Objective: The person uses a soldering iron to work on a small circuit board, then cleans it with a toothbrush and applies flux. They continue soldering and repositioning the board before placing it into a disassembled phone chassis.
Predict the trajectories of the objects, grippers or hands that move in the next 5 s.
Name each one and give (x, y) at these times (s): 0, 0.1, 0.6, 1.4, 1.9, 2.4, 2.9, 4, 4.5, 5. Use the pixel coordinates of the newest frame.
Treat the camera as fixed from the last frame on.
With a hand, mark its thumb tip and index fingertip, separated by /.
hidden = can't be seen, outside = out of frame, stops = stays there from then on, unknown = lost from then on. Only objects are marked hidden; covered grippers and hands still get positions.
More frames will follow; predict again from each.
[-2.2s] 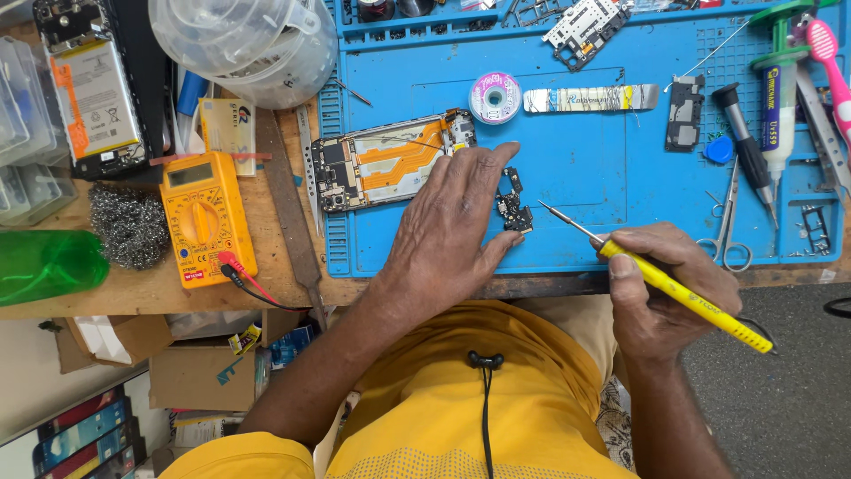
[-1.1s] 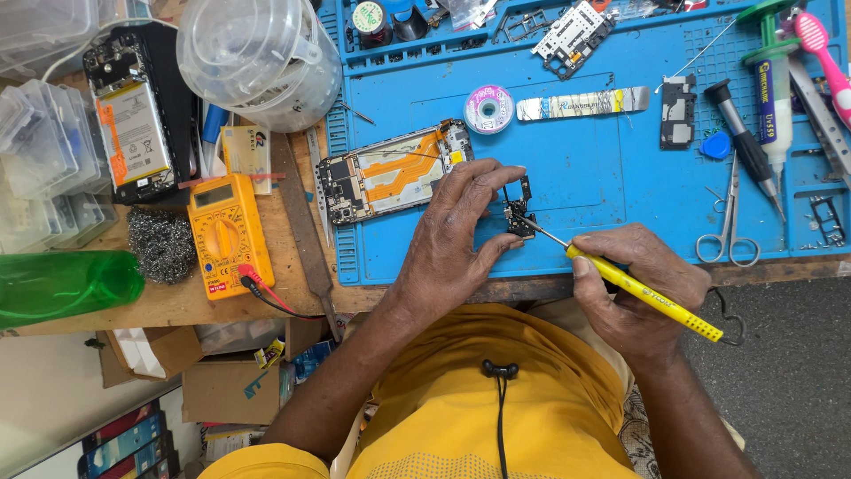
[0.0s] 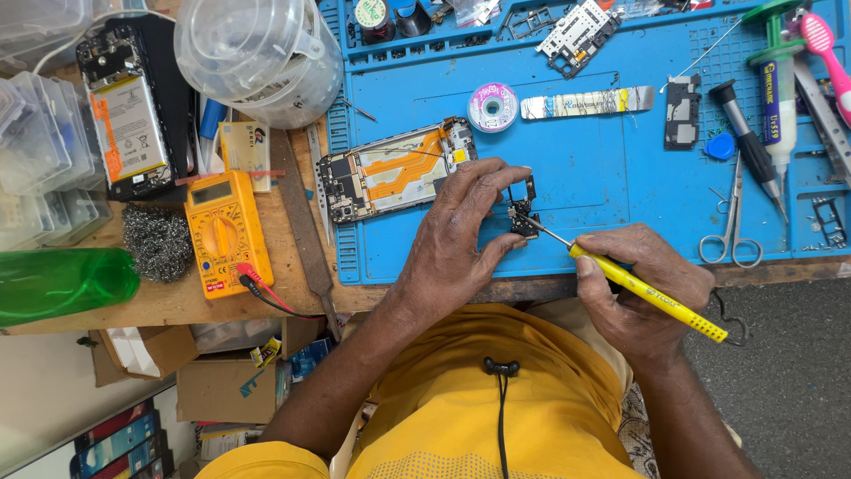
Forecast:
yellow soldering iron: (626, 279) (626, 279) (628, 278) (628, 278) (631, 278) (625, 276) (627, 274) outside outside hidden
small black circuit board: (521, 212) (521, 212) (521, 212) (521, 212) (521, 213) (520, 212) (520, 211) hidden hidden (565, 302)
left hand: (526, 249)/(526, 173) (528, 249)/(527, 173) (525, 249)/(525, 174) (526, 248)/(526, 173) (525, 249)/(524, 174) (524, 248)/(523, 173) (524, 245)/(523, 173) (502, 176)/(494, 132) (506, 191)/(490, 168) (557, 315)/(554, 297)
right hand: (583, 253)/(585, 236) (584, 253)/(586, 237) (584, 252)/(587, 238) (587, 251)/(590, 237) (586, 251)/(589, 237) (582, 251)/(585, 234) (585, 248)/(588, 234) outside outside outside

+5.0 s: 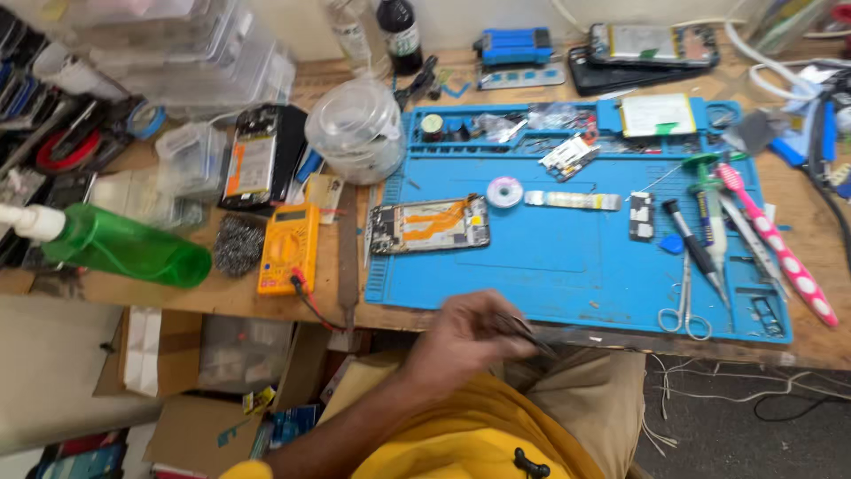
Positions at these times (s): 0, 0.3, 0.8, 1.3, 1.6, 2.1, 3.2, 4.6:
small black circuit board: (529, 338) (553, 356) (562, 257) (581, 246) (583, 233) (547, 236) (543, 243) (532, 216)
phone chassis with orange flex cables: (429, 225) (429, 225) (428, 226) (451, 232) (502, 277) (501, 281) (499, 285) (507, 269)
left hand: (522, 350)/(520, 332) (547, 377)/(549, 352) (427, 259)/(427, 195) (449, 219)/(464, 201) (494, 262)/(509, 241) (492, 268)/(505, 248) (490, 271)/(505, 247) (490, 248)/(505, 218)
right hand: (771, 342)/(825, 325) (581, 373)/(596, 345) (584, 258)/(589, 231) (600, 240)/(609, 214) (592, 219)/(590, 196) (550, 217)/(541, 202) (543, 228)/(535, 212) (563, 232)/(564, 214)

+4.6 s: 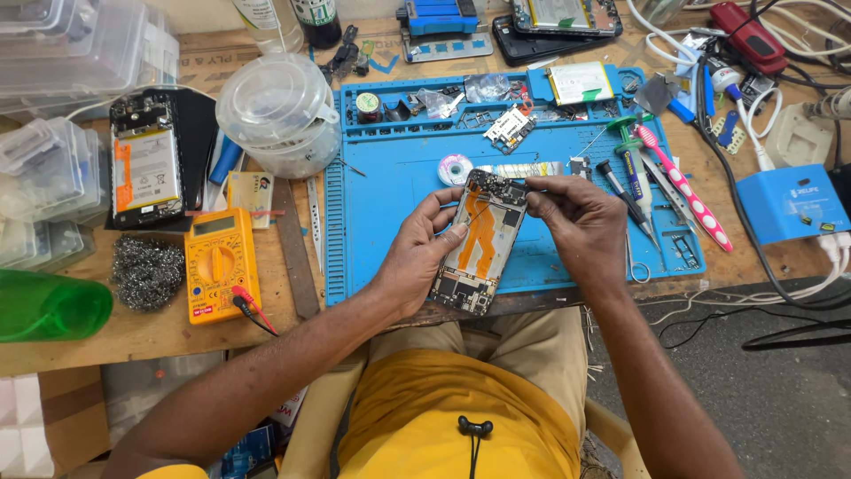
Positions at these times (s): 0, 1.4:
left hand: (466, 226)/(473, 194) (490, 182)/(488, 192)
right hand: (530, 201)/(529, 183) (508, 200)/(501, 188)

